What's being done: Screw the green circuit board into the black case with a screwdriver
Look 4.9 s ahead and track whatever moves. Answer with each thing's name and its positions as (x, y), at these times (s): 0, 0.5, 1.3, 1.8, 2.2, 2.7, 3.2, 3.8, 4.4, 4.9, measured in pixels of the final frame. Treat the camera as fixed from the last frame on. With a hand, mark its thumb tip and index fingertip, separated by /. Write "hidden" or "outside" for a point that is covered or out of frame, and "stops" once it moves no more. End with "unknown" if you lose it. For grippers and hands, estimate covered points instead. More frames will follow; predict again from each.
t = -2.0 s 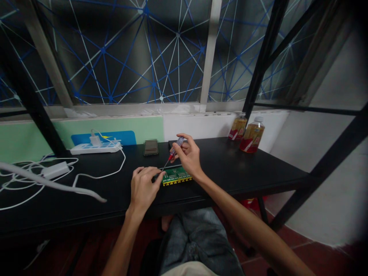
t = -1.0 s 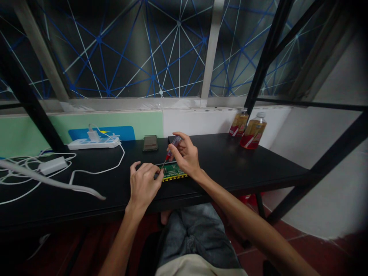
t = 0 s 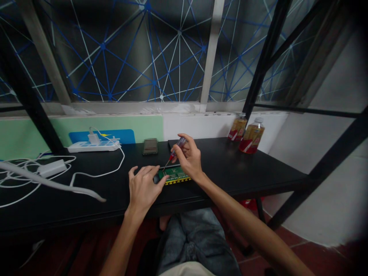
red and clear handled screwdriver: (174, 153) (196, 146) (191, 150) stops
left hand: (166, 175)/(163, 168) (175, 187)/(176, 173) (171, 182)/(176, 175) stops
right hand: (175, 147)/(178, 135) (197, 141)/(199, 129) (191, 147)/(191, 136) (188, 147)/(189, 134) (187, 147)/(186, 136) (184, 148)/(185, 137) (188, 146)/(186, 134) (184, 149)/(184, 137) (187, 147)/(186, 135) (184, 150)/(186, 136)

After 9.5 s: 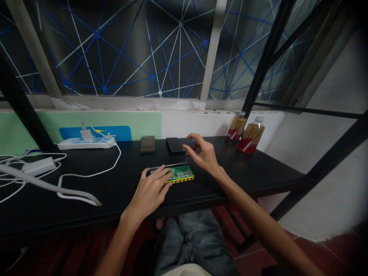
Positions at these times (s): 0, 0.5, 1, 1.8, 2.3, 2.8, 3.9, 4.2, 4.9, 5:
red and clear handled screwdriver: (189, 150) (189, 150) (189, 150) (208, 154) (215, 161) stops
green circuit board in black tray with yellow ports: (174, 174) (174, 174) (174, 174) (176, 173) (189, 142) (214, 139) (178, 136) (180, 141) stops
black case cover: (175, 145) (175, 145) (175, 145) (175, 145) (177, 145) (178, 144) (160, 137) (164, 143) stops
left hand: (170, 184)/(175, 175) (169, 183)/(175, 175) (170, 184)/(175, 175) (178, 182)/(178, 164) (191, 141)/(189, 142) (190, 127)/(184, 133) (167, 134)/(170, 136) (171, 134)/(176, 138) (173, 134)/(178, 136) (172, 134)/(179, 136)
right hand: (185, 148)/(185, 138) (188, 146)/(186, 137) (187, 147)/(186, 136) (203, 151)/(206, 149) (203, 141)/(200, 152) (219, 133)/(215, 142) (183, 130)/(181, 141) (183, 136)/(182, 146) stops

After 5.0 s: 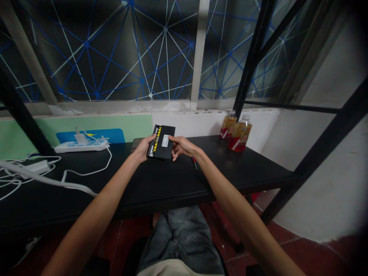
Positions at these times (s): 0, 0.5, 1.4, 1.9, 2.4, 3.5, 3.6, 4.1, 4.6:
red and clear handled screwdriver: (194, 161) (194, 161) (194, 161) (194, 161) (194, 161) (194, 161) (192, 159) (189, 150) (185, 156)
green circuit board in black tray with yellow ports: (164, 142) (163, 143) (164, 142) (162, 143) (161, 144) (147, 155) (148, 161) (148, 169) (148, 170)
black case cover: (152, 143) (152, 145) (153, 139) (154, 141) (154, 140) (146, 152) (148, 157) (150, 165) (150, 167)
left hand: (157, 136)/(164, 138) (159, 136)/(163, 138) (160, 134)/(160, 133) (161, 136)/(163, 136) (164, 139)/(163, 135) (156, 160)/(153, 144) (158, 167)/(152, 150) (158, 177)/(153, 159) (159, 176)/(153, 161)
right hand: (168, 137)/(168, 147) (167, 139)/(167, 148) (166, 137)/(166, 148) (164, 139)/(168, 150) (163, 141)/(170, 152) (184, 144)/(191, 145) (185, 152)/(194, 150) (189, 143)/(193, 141) (186, 152)/(192, 150)

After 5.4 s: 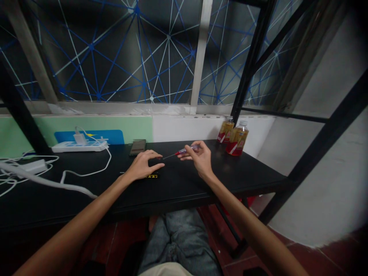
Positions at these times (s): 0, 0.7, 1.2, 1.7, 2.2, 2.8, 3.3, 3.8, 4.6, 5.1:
red and clear handled screwdriver: (182, 152) (179, 152) (179, 153) (180, 154) (181, 154) (180, 155) (181, 152) (189, 152) stops
green circuit board in black tray with yellow ports: (147, 172) (147, 172) (147, 172) (147, 172) (147, 172) (147, 172) (155, 167) (154, 163) stops
black case cover: (151, 166) (151, 166) (151, 166) (151, 166) (151, 166) (154, 165) (158, 164) (158, 160) stops
left hand: (164, 165)/(163, 159) (162, 163)/(164, 165) (163, 163)/(164, 165) (163, 164)/(164, 166) (162, 164)/(163, 166) (162, 165)/(164, 167) (167, 176)/(166, 155) (165, 174)/(167, 153) (165, 168)/(167, 149) (166, 171)/(168, 152)
right hand: (187, 147)/(193, 147) (183, 148)/(189, 148) (183, 149)/(189, 149) (182, 150)/(189, 149) (181, 152)/(187, 151) (175, 159)/(180, 154) (183, 152)/(185, 149) (190, 150)/(193, 149) (187, 150)/(190, 149) (186, 155)/(186, 150)

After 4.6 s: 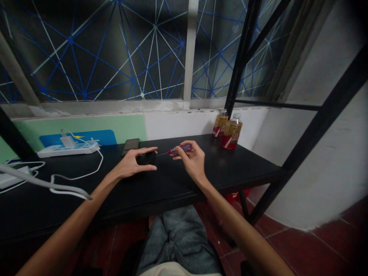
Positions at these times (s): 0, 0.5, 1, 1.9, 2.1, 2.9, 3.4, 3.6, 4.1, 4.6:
red and clear handled screwdriver: (175, 151) (174, 153) (174, 164) (172, 167) stops
green circuit board in black tray with yellow ports: (145, 160) (146, 162) (148, 170) stops
black case cover: (146, 158) (147, 159) (148, 168) stops
left hand: (157, 168)/(158, 148) (157, 171)/(159, 151) (159, 180)/(163, 158) (160, 183)/(163, 160) stops
right hand: (178, 148)/(182, 146) (177, 153)/(178, 147) (177, 160)/(180, 162) (173, 167)/(178, 170) (175, 170)/(178, 168) stops

